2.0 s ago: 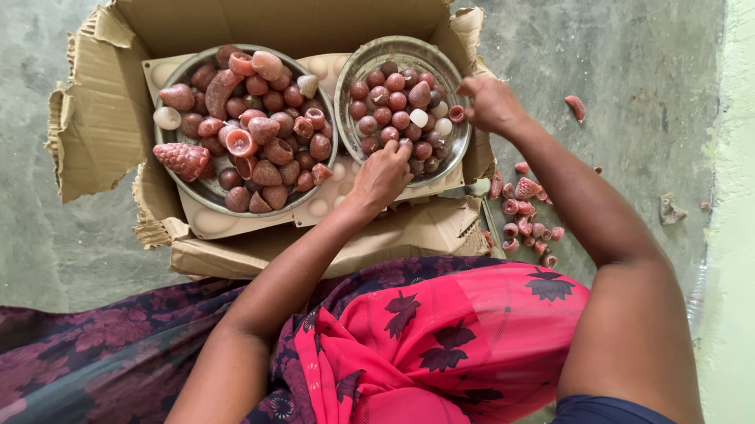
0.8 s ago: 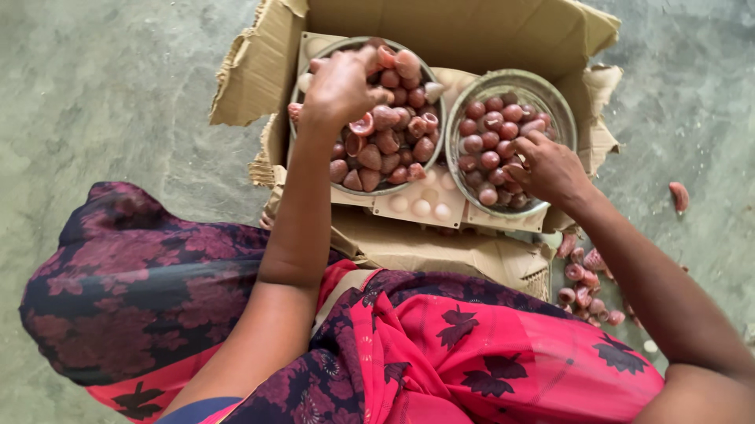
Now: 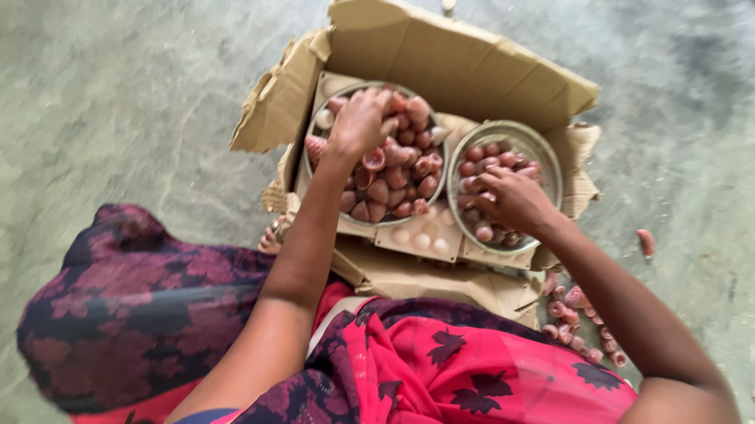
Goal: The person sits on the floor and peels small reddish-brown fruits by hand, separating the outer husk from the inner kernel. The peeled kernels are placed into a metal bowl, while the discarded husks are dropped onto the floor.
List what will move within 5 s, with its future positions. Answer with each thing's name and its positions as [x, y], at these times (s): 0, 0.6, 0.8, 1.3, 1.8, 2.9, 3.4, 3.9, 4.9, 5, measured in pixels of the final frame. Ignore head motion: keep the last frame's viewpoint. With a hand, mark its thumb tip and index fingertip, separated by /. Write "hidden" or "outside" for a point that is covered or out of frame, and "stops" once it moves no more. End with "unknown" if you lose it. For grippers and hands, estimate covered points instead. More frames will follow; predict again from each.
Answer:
left hand: [396, 123]/[392, 103] [312, 218]/[329, 159] [228, 289]/[228, 262] [253, 328]/[245, 330] [130, 221]/[158, 237] [388, 132]/[382, 122] [412, 123]/[418, 94] [404, 119]/[411, 107] [403, 144]/[408, 111] [406, 152]/[410, 115]
right hand: [476, 202]/[476, 186] [430, 273]/[424, 248] [431, 261]/[418, 241] [415, 208]/[420, 204] [461, 191]/[461, 180] [432, 132]/[444, 109] [439, 150]/[442, 134] [422, 143]/[447, 109] [422, 128]/[439, 101] [425, 125]/[433, 101]

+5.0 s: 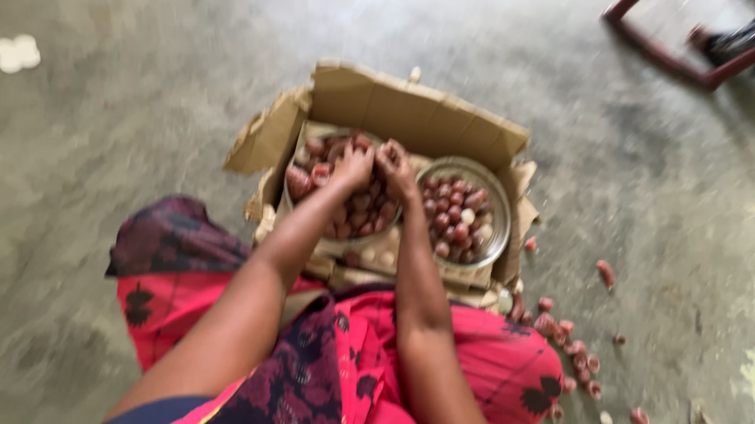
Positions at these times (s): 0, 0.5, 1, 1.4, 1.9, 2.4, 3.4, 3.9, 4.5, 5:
handful of reddish-brown fruits: hidden hidden [356, 169] [365, 153] [359, 171] [371, 164] [366, 160] [376, 178] [414, 193] [410, 190]
white-tipped cone-shaped fruit: hidden hidden hidden hidden [378, 142] [374, 154] [358, 132] [378, 144] stops
left hand: [368, 176]/[371, 149] [360, 186]/[365, 145] [360, 186]/[362, 138] [371, 168]/[369, 140] [353, 144]/[366, 144] [362, 148]/[384, 152] [346, 125]/[368, 127] [363, 141]/[382, 155] [415, 167]/[419, 178] [414, 165]/[418, 177]
right hand: [379, 149]/[386, 136] [367, 168]/[373, 147] [371, 168]/[371, 153] [372, 144]/[373, 138] [388, 130]/[377, 135] [394, 140]/[367, 148] [390, 151]/[402, 135] [410, 156]/[413, 159] [495, 209]/[504, 206] [488, 221]/[492, 217]

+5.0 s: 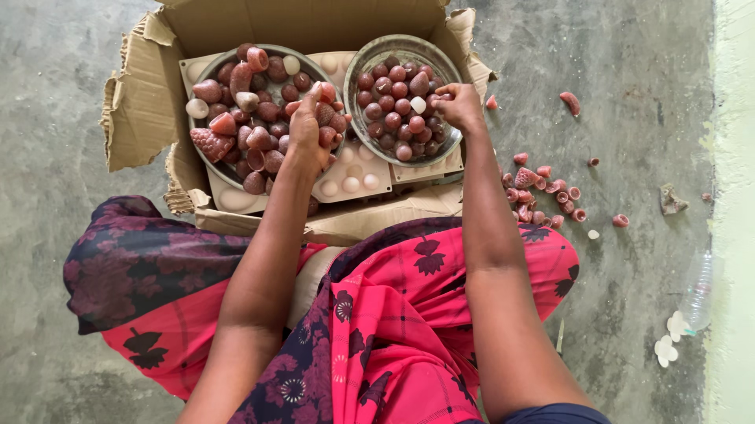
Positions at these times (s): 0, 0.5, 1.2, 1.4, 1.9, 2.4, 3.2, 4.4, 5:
handful of reddish-brown fruits: [328, 119] [331, 122] [340, 130] [352, 137] [357, 140] [360, 132] [352, 134] [346, 135] [346, 136]
left hand: [317, 84]/[330, 97] [327, 93]/[336, 99] [345, 100]/[348, 97] [362, 114]/[358, 106] [350, 114]/[355, 113] [352, 119]/[361, 108] [342, 111]/[344, 111] stops
right hand: [431, 103]/[435, 96] [455, 124]/[465, 118] [452, 130]/[455, 117] [424, 104]/[421, 79] [447, 99]/[448, 91] [446, 101]/[450, 97] [461, 108]/[471, 101] [453, 110]/[453, 97] [455, 104]/[459, 104]

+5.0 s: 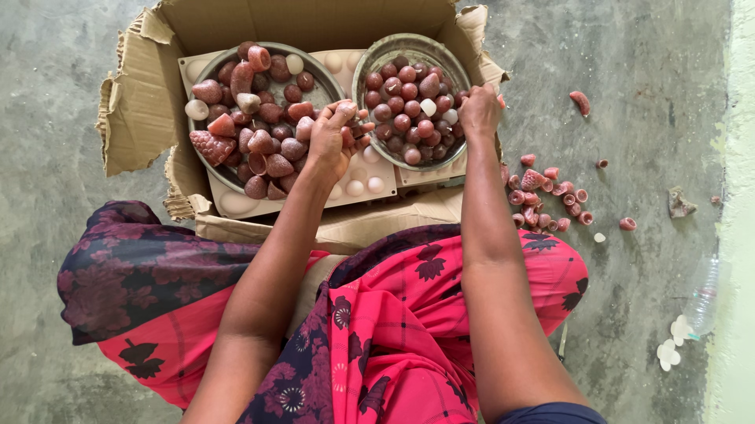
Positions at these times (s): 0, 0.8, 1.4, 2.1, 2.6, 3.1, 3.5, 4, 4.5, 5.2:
oval reddish-brown fruit: [344, 111] [377, 89] [363, 59] stops
small round reddish-brown fruit: hidden hidden hidden hidden hidden hidden [316, 122] [312, 99] [388, 62] hidden
small bunch of reddish-brown fruits: hidden hidden hidden hidden hidden hidden hidden [273, 113] [293, 114] [301, 113]
left hand: [348, 104]/[350, 103] [351, 98]/[365, 110] [330, 90]/[345, 94] [296, 106]/[276, 90] [259, 89]/[231, 65] [261, 121]/[261, 107] [282, 141]/[275, 132] [273, 78]/[273, 85] [289, 97]/[298, 88] [286, 76]/[302, 86]
right hand: [464, 99]/[468, 98] [390, 88]/[386, 78] [362, 116]/[354, 105] [335, 116]/[340, 103] [309, 116]/[304, 101] [322, 144]/[301, 120] [317, 134]/[311, 117] [312, 112]/[315, 92] [366, 72]/[373, 56] [343, 88]/[343, 65]

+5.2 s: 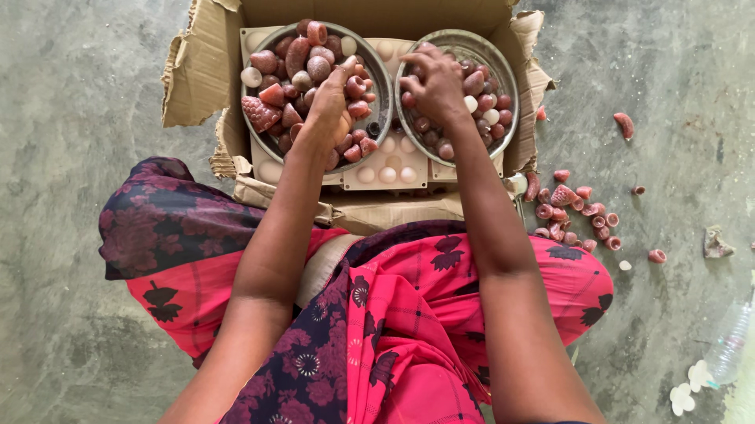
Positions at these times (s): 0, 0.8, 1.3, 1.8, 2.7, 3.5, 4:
left hand: [350, 61]/[362, 73] [354, 58]/[366, 68] [345, 49]/[359, 60] [311, 35]/[313, 41] [330, 132]/[327, 115] [336, 132]/[329, 120] [343, 136]/[332, 115]
right hand: [400, 81]/[403, 59] [427, 87]/[427, 82] [364, 92]/[362, 89] [437, 68]/[442, 64] [356, 153]/[347, 114] [352, 137]/[354, 117] [442, 99]/[436, 78]

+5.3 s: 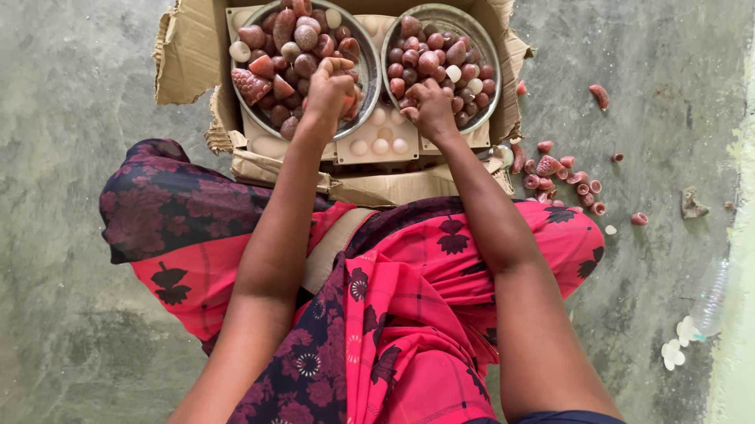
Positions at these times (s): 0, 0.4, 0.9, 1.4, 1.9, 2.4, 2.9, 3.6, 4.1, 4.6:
bright red fruit piece: [347, 104] [361, 109] [356, 110] [361, 113] [379, 125] [371, 119] [371, 115] hidden hidden hidden
left hand: [351, 88]/[352, 67] [365, 97]/[370, 74] [360, 94]/[362, 76] [366, 98]/[371, 77] [386, 112]/[390, 87] [378, 106]/[383, 88] [375, 88]/[377, 92] [316, 101]/[307, 83] [325, 109]/[326, 99] [354, 103]/[351, 88]
right hand: [403, 110]/[410, 95] [374, 117]/[370, 89] [428, 97]/[440, 84] [412, 91]/[416, 78] [410, 109]/[412, 97] [426, 128]/[426, 114] [441, 89]/[427, 60] [454, 72]/[469, 59] [431, 96]/[442, 79] [408, 90]/[411, 60]

